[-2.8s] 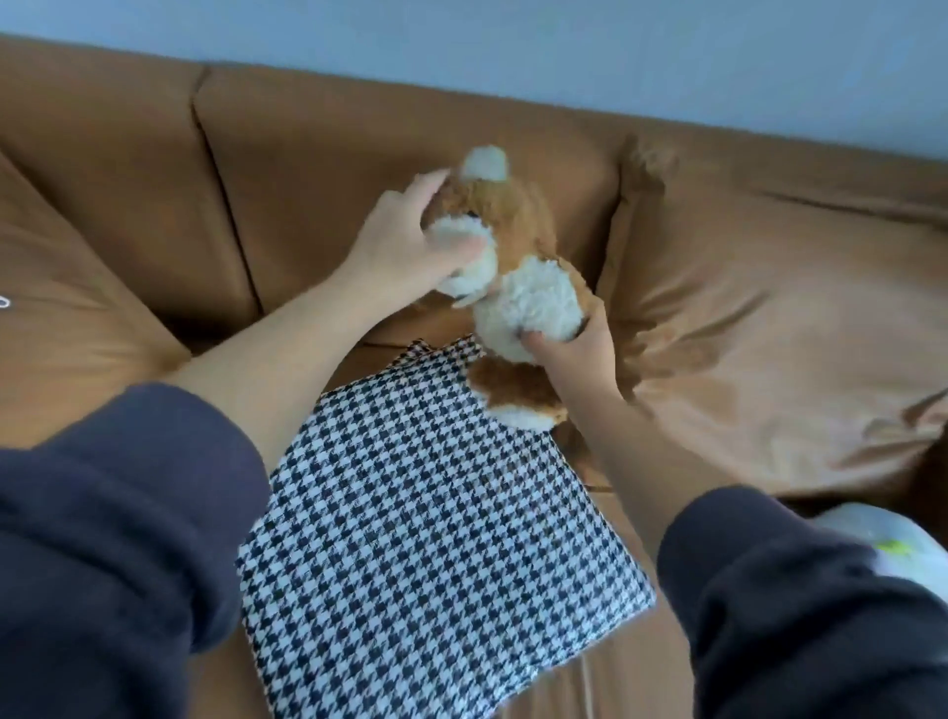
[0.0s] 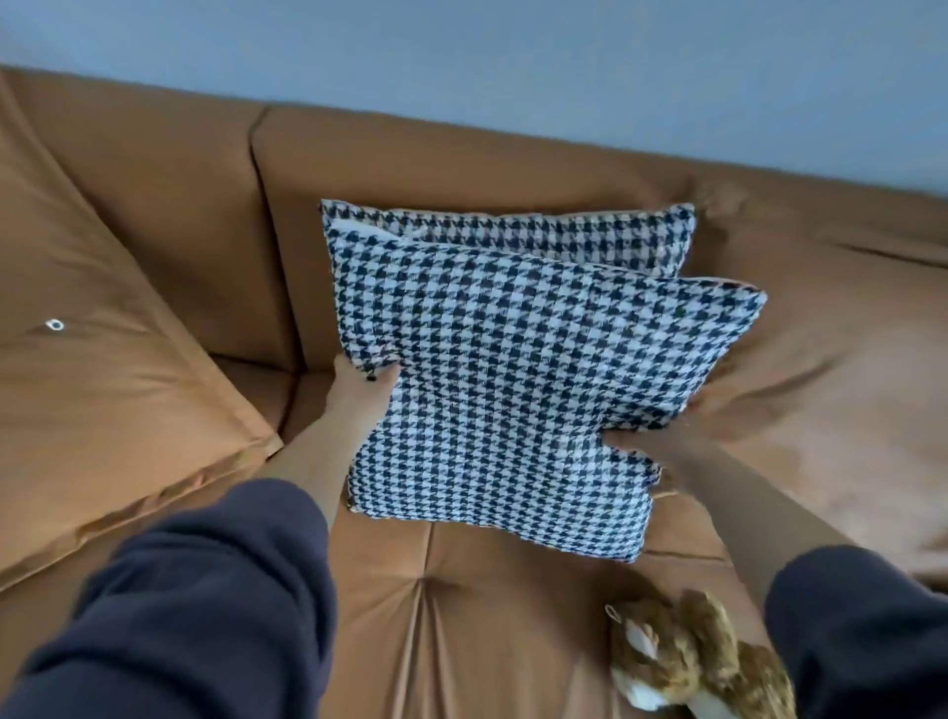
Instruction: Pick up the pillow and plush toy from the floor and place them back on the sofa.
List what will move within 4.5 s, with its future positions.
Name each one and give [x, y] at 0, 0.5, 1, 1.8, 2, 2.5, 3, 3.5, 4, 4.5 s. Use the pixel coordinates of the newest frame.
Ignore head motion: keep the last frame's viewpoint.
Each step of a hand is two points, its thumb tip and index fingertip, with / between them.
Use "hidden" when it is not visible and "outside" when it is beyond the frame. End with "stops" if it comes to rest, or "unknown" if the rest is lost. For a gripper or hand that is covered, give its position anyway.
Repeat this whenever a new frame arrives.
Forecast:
brown and white plush bear: [711, 667] [711, 667] [711, 667] [837, 695] [842, 697] [883, 710] [883, 714] [875, 678] [875, 678] hidden
houndstooth pillow: [518, 393] [329, 370] [316, 360] stops
left hand: [392, 361]/[338, 352] [240, 345]/[199, 333] [400, 522]/[380, 502] [796, 592]/[710, 561] [832, 637]/[747, 575] [857, 649]/[775, 600] [838, 662]/[779, 610] [591, 604]/[600, 604] [109, 553]/[132, 563] outside
right hand: [598, 438]/[624, 420] [441, 423]/[446, 398] [584, 516]/[578, 521] [811, 666]/[788, 675] [828, 666]/[808, 691] outside [925, 712]/outside [726, 607]/[717, 571] [381, 492]/[394, 458] [93, 389]/[131, 359]

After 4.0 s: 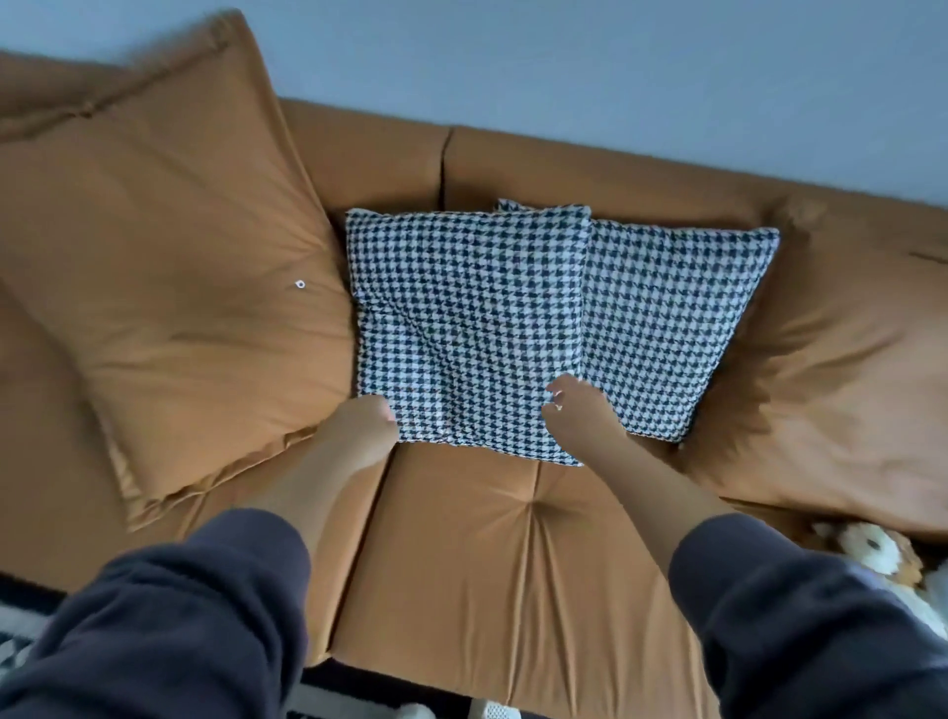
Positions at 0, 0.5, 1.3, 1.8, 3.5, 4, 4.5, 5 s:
large tan cushion: [178, 274] [178, 274] [162, 265] [95, 80] hidden hidden [230, 238] [230, 238]
left hand: [377, 425]/[390, 433] [208, 359]/[191, 349] [17, 261]/[12, 277] outside unknown
right hand: [551, 401]/[553, 384] [341, 325]/[355, 308] [225, 285]/[253, 294] [42, 194]/[69, 206] unknown

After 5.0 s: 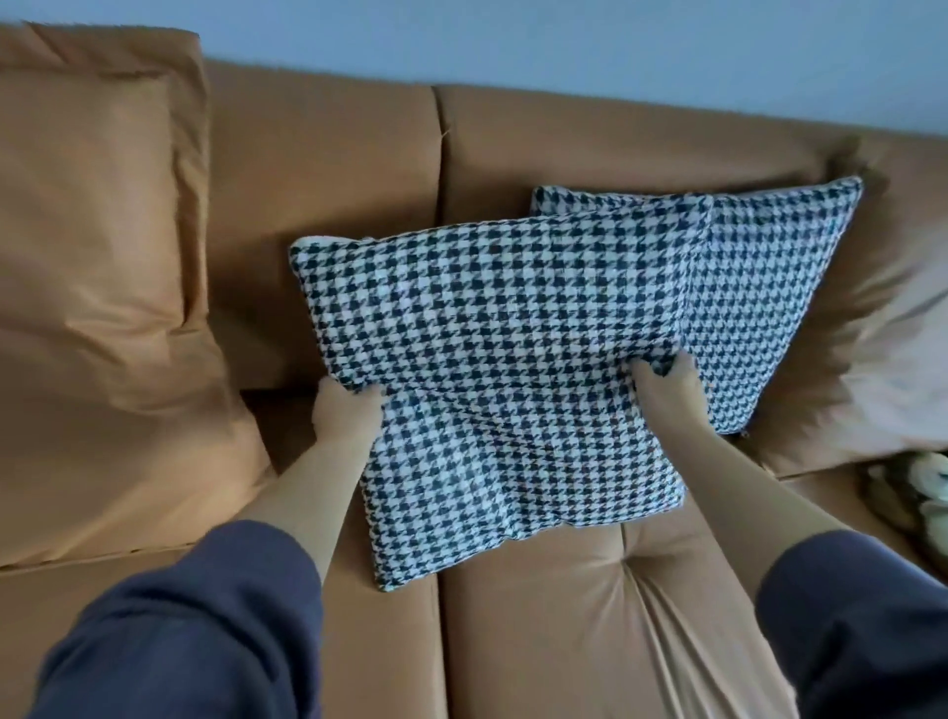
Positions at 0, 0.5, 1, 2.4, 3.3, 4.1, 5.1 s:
houndstooth pillow: [507, 378] [372, 358] [375, 343] hidden hidden hidden hidden
left hand: [373, 379]/[335, 374] [193, 345]/[150, 342] [241, 430]/[199, 373] unknown
right hand: [637, 357]/[672, 353] [510, 343]/[527, 345] [375, 406]/[409, 347] unknown

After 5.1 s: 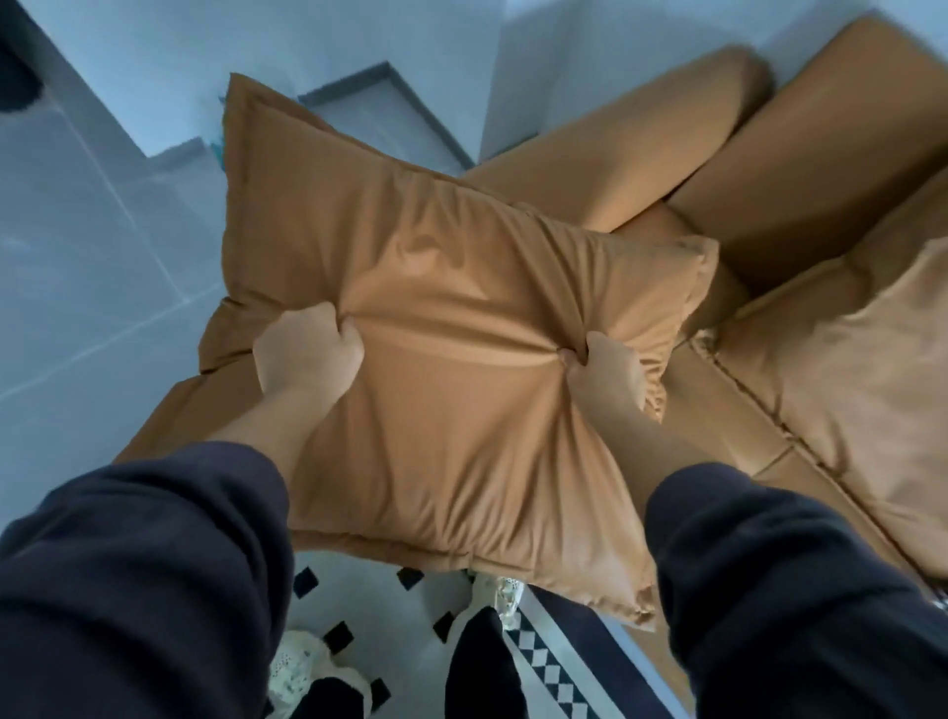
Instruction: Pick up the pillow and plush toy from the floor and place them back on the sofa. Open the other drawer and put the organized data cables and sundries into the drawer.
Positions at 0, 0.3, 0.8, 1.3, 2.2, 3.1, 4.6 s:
large tan cushion: [444, 356] [618, 260] [685, 117] [659, 85] [630, 201] [645, 240] hidden
left hand: [341, 313]/[329, 344] [541, 207]/[530, 233] [662, 178]/[654, 188] [662, 169]/[652, 174] [676, 104]/[654, 49] [678, 181]/[697, 130] outside
right hand: [570, 345]/[586, 362] [742, 268]/[747, 279] [825, 166]/[814, 159] [818, 111]/[816, 97] [663, 299]/[651, 314] [679, 285]/[704, 269] unknown

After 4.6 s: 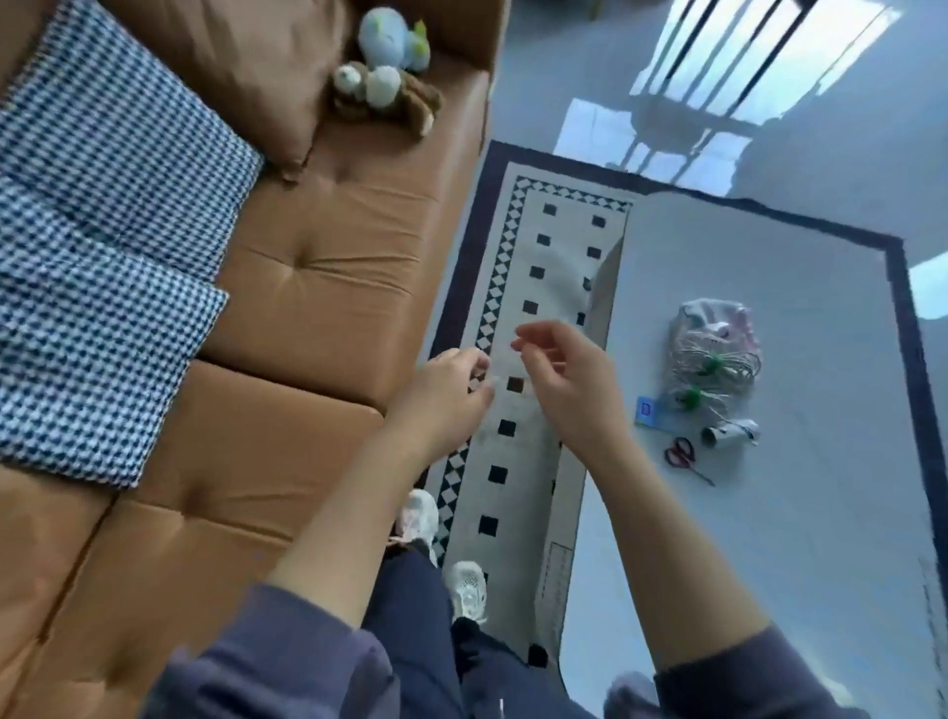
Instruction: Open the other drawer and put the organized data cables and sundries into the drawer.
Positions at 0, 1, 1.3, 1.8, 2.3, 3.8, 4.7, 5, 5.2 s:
white drawer with gray wood bottom: [570, 460] [570, 460] [570, 460] [570, 460] [582, 447] [547, 386] stops
coiled white cable with green tie: [714, 360] [714, 360] [714, 360] [714, 360] [714, 360] [711, 361] [633, 330] [573, 327] [559, 340]
coiled white cable with green tie: [693, 397] [693, 397] [693, 397] [693, 397] [693, 397] [703, 381] [624, 353] [567, 345] [557, 360]
left hand: [492, 372]/[491, 363] [667, 280]/[662, 286] [633, 310]/[631, 315] [585, 344]/[584, 351] [597, 337]/[599, 343] [705, 333]/[717, 341] [630, 330]/[642, 323] [567, 330]/[578, 324] [556, 341]/[557, 338]
right hand: [526, 345]/[513, 334] [707, 293]/[704, 293] [631, 337]/[630, 338] [573, 380]/[587, 390] [556, 373]/[564, 386] [692, 378]/[713, 391] [619, 353]/[638, 372] [568, 338]/[584, 363] [560, 353]/[567, 376]

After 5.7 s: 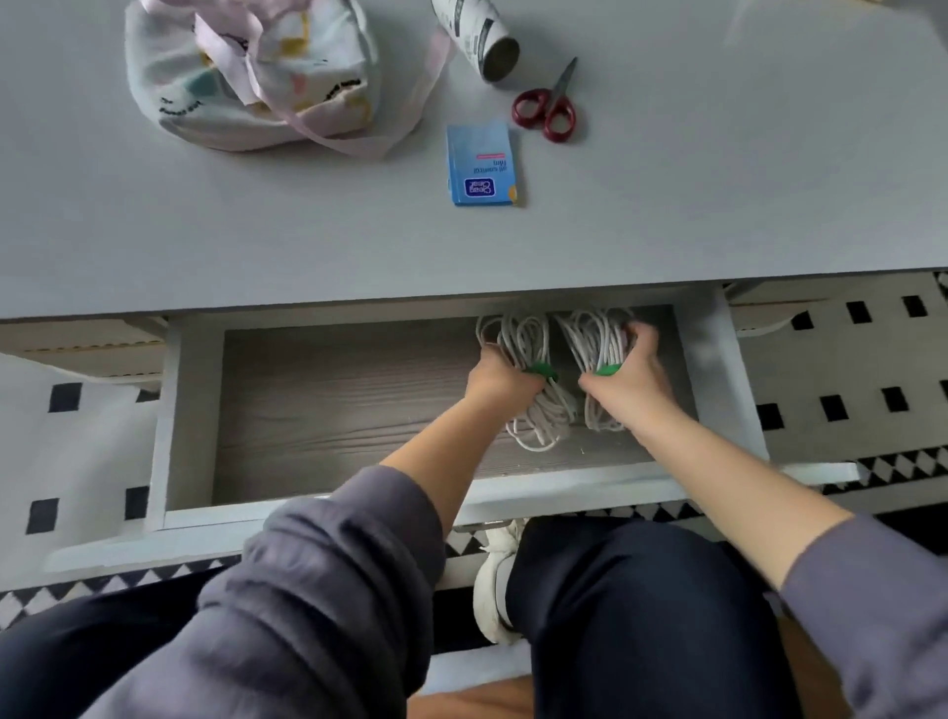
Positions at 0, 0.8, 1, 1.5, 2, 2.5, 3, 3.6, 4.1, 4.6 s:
coiled white cable with green tie: [530, 377] [591, 406] stops
coiled white cable with green tie: [601, 368] [659, 359] [681, 378] stops
pink and white drawstring pouch: [252, 67] [252, 67] [252, 67] [250, 60] [268, 68] [259, 150] [275, 207] [310, 410] [335, 410] [324, 412]
left hand: [551, 372]/[514, 362] [583, 371]/[557, 349] [463, 327]/[458, 328] [173, 35]/[111, 61] [237, 126]/[282, 112] [184, 201]/[227, 193] [216, 209]/[192, 207] [259, 423]/[220, 414] [281, 409]/[234, 354] [255, 379]/[266, 377]
right hand: [584, 374]/[630, 321] [645, 362]/[664, 313] [549, 353]/[537, 331] [337, 59]/[385, 24] [417, 117]/[405, 116] [311, 150]/[292, 172] [343, 187]/[336, 141] [368, 426]/[323, 408] [386, 435]/[368, 389] [420, 362]/[430, 379]

